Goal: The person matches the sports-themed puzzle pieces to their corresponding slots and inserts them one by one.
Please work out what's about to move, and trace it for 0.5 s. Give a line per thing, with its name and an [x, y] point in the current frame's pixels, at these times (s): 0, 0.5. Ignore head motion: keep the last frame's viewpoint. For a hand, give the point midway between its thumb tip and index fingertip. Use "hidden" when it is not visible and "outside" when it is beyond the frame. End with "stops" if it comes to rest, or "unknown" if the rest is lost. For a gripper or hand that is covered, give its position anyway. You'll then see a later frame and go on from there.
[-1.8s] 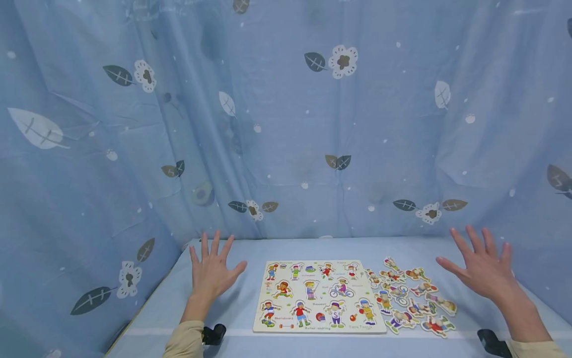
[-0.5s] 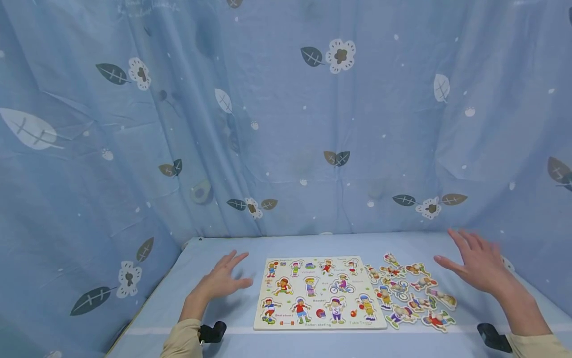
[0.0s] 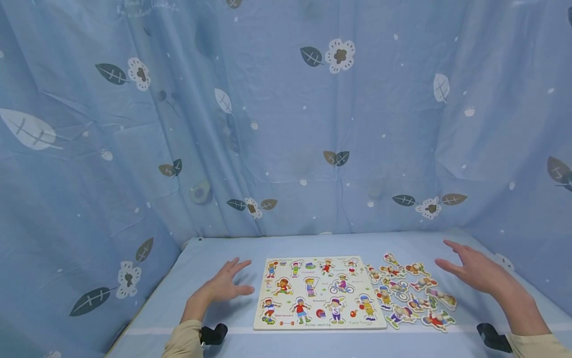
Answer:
right hand: [439, 253] [436, 271]

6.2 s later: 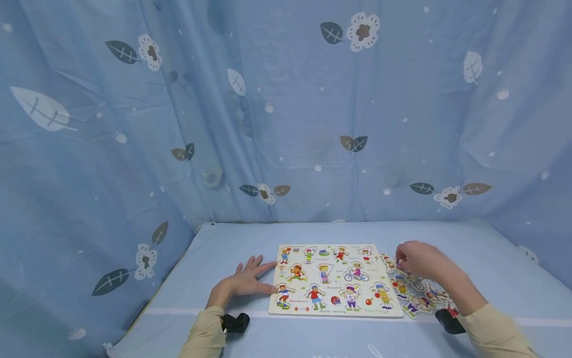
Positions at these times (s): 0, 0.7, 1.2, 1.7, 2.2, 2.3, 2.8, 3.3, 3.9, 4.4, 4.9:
jump-rope girl puzzle piece: [401, 266] [360, 265] [338, 269] [329, 274] [327, 275] [327, 275] stops
right hand: [396, 267] [356, 267] [335, 273] [329, 277] [326, 281] [325, 280] [320, 278] [319, 278] [341, 261] [366, 258] [379, 258]

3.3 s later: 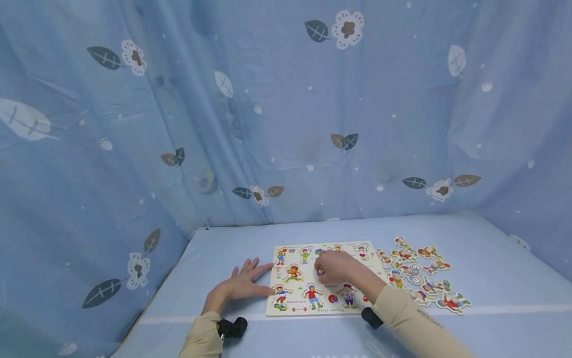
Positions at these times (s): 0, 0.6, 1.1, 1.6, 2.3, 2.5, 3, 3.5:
right hand: [315, 277] [337, 260] [362, 254] [375, 254] [395, 253] [398, 254] [403, 256] [404, 256]

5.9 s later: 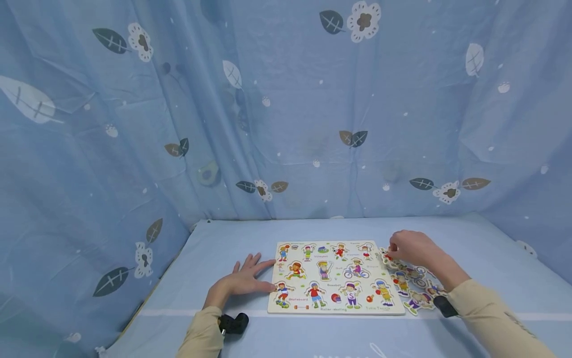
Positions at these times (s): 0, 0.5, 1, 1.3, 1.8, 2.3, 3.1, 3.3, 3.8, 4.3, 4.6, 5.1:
soccer player puzzle piece: [391, 255] [374, 253] [357, 256] [347, 256] [345, 257] [344, 255] [341, 252] stops
right hand: [388, 258] [374, 255] [357, 256] [348, 257] [346, 264] [345, 265] [342, 260] [343, 258] [341, 259] [343, 257] [351, 256] [372, 248]

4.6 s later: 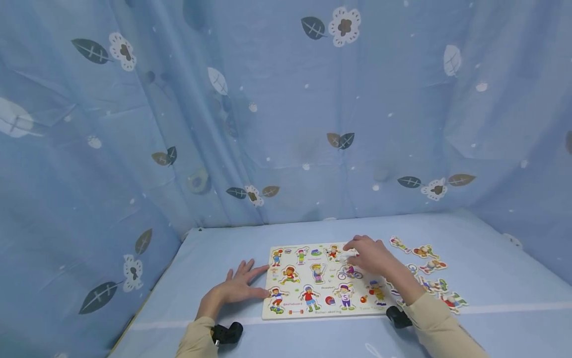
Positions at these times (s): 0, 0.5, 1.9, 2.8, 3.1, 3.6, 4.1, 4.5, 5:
table-tennis player puzzle piece: [382, 257] [382, 257] [382, 257] [384, 257] [385, 256] [385, 255] [381, 255] [375, 257] [367, 257]
right hand: [343, 257] [363, 248] [376, 255] [382, 258] [382, 256] [383, 254] [378, 256] [374, 257] [368, 258]

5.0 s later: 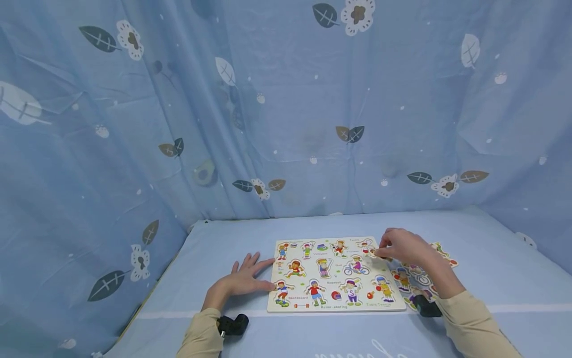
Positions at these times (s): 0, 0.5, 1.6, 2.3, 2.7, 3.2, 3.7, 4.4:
table-tennis player puzzle piece: [374, 254] [370, 256] [347, 267] [340, 258] [337, 260] [344, 253] [355, 244] [366, 257]
right hand: [376, 255] [368, 257] [344, 267] [338, 259] [334, 260] [342, 251] [352, 242] [361, 255]

